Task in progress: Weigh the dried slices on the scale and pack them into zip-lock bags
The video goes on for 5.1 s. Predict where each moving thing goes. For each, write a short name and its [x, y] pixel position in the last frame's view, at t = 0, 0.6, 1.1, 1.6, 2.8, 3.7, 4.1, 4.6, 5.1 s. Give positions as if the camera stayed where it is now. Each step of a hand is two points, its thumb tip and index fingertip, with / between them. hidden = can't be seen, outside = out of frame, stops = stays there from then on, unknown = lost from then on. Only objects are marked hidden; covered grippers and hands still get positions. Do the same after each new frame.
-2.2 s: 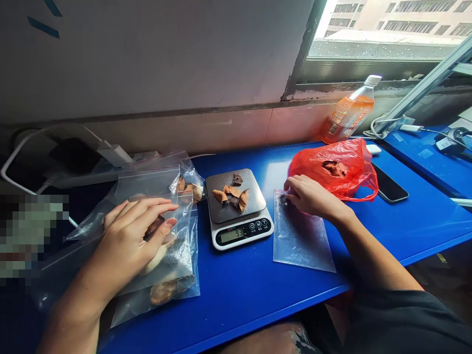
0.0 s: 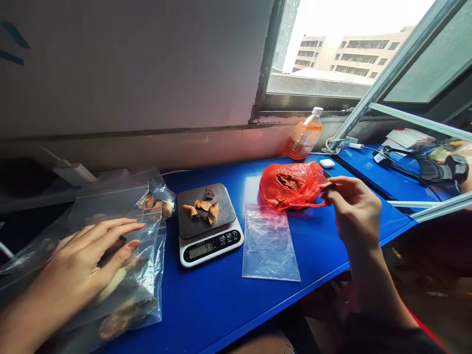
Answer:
small dried slice: [324, 186] [220, 190] [222, 203] stops
left hand: [132, 240]/[142, 226] [134, 244]/[144, 231] [136, 246]/[145, 232] [141, 242]/[149, 231] stops
right hand: [320, 187]/[320, 180] [218, 188]/[216, 188] [297, 167]/[294, 167] [242, 199]/[240, 201] [297, 185]/[292, 182] [295, 180]/[296, 185] [302, 189]/[301, 190] [304, 186]/[302, 186] [304, 183]/[303, 186]

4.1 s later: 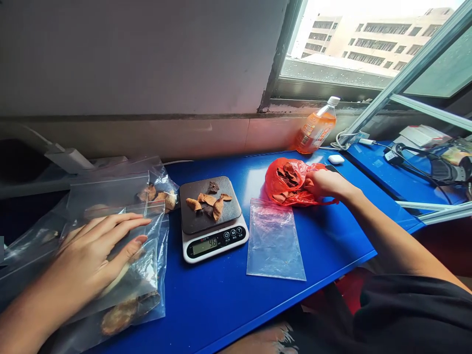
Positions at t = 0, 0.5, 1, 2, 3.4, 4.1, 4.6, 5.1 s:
clear zip-lock bag with red seal: [274, 240] [274, 240] [274, 240] [274, 240] [276, 243] [294, 215] [136, 291] [63, 272]
small dark dried slice: hidden hidden hidden [228, 188] [221, 196] [221, 196] hidden hidden
left hand: [137, 236]/[146, 223] [136, 238]/[147, 223] [137, 237]/[148, 223] [141, 238]/[150, 226] [137, 240]/[146, 227] [137, 255]/[158, 231] unknown
right hand: [308, 186]/[307, 188] [310, 184]/[308, 183] [311, 181]/[310, 183] [228, 188]/[223, 185] [267, 208]/[270, 209] [320, 190]/[329, 184] [132, 277]/[173, 234] [27, 306]/[104, 224]

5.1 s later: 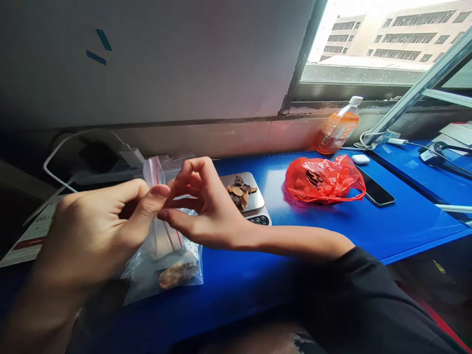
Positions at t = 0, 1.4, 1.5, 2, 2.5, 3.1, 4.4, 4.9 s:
clear zip-lock bag with red seal: [162, 211] [171, 210] [168, 207] [170, 225] [192, 224] [185, 223] [188, 226] [188, 226]
large tan dried slice: [244, 201] [244, 201] [244, 201] [244, 201] [244, 201] [244, 201] [204, 228] [203, 230]
left hand: [164, 192]/[145, 219] [184, 221]/[182, 235] [172, 216]/[174, 229] [196, 243]/[191, 205] [208, 236]/[209, 199] [200, 238]/[193, 194] [207, 241]/[194, 199] [206, 245]/[195, 203]
right hand: [149, 225]/[183, 185] [190, 222]/[191, 220] [192, 220]/[189, 219] [186, 252]/[172, 200] [248, 180]/[241, 170] [254, 191]/[254, 182] [238, 207]/[232, 201] [225, 200]/[236, 164]

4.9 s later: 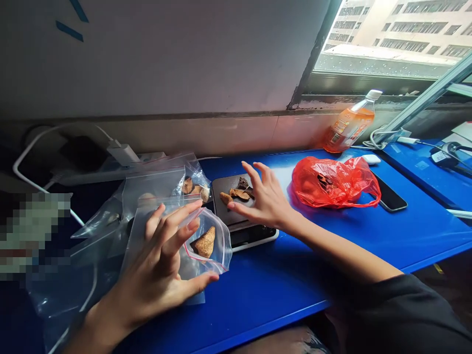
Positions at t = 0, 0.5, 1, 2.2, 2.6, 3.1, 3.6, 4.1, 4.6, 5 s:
clear zip-lock bag with red seal: [187, 242] [182, 248] [182, 246] [183, 242] [186, 232] [201, 225] [198, 214] [160, 213] [194, 212] [213, 211]
large tan dried slice: [204, 242] [203, 244] [205, 242] [206, 237] [202, 224] hidden hidden hidden hidden hidden
bunch of brown dried slices: [237, 193] [234, 195] [231, 195] [234, 200] [243, 188] [205, 202] [201, 208] [174, 206] [198, 213] [212, 216]
left hand: [209, 260]/[197, 224] [208, 260]/[199, 226] [207, 258]/[203, 223] [207, 255]/[208, 220] [207, 246]/[198, 204] [236, 231]/[188, 176] [232, 227]/[175, 174] [193, 244]/[118, 171] unknown
right hand: [229, 207]/[241, 165] [228, 200]/[221, 191] [222, 201]/[233, 198] [222, 214]/[233, 201] [228, 173]/[238, 178] [195, 189]/[205, 193] [188, 160]/[200, 199] [251, 206]/[246, 206] [216, 261]/[208, 212] [250, 236]/[247, 203]

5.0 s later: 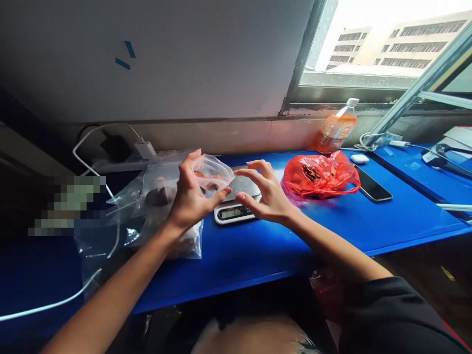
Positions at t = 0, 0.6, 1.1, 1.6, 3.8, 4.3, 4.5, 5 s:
clear zip-lock bag with red seal: [208, 181] [229, 198] [205, 175] [208, 177] hidden hidden [170, 184] [158, 186]
bunch of brown dried slices: [206, 183] [232, 192] [212, 188] [218, 197] hidden hidden hidden [152, 199]
left hand: [231, 192]/[199, 152] [231, 181]/[214, 152] [179, 155]/[171, 151] [174, 159]/[167, 149] unknown
right hand: [234, 195]/[234, 176] [255, 176]/[251, 175] [259, 194]/[259, 194] [270, 209]/[261, 210] [343, 158]/[335, 158] [320, 143]/[317, 153] [330, 145]/[321, 150] [348, 151]/[346, 152]

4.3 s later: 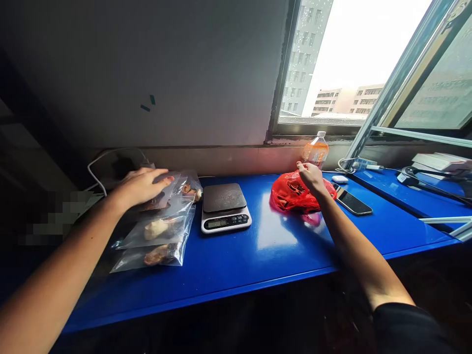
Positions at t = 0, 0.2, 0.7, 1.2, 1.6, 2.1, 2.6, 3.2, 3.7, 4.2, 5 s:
clear zip-lock bag with red seal: hidden [167, 199] [156, 200] [155, 199] [159, 197] [156, 196] [153, 194] [163, 202] [163, 202] [163, 202] [166, 220]
bunch of brown dried slices: hidden hidden [148, 211] [149, 208] [153, 208] [152, 207] [151, 207] [164, 208] [164, 208] [164, 208] [155, 243]
right hand: [299, 164]/[299, 173] [308, 165]/[303, 171] [325, 170]/[324, 172] [318, 176]/[319, 176] [316, 172]/[319, 173] [314, 165]/[315, 169] [294, 170]/[295, 168] [251, 197]/[253, 191] [249, 197]/[247, 198] [252, 194]/[251, 193] [252, 198]/[252, 187]

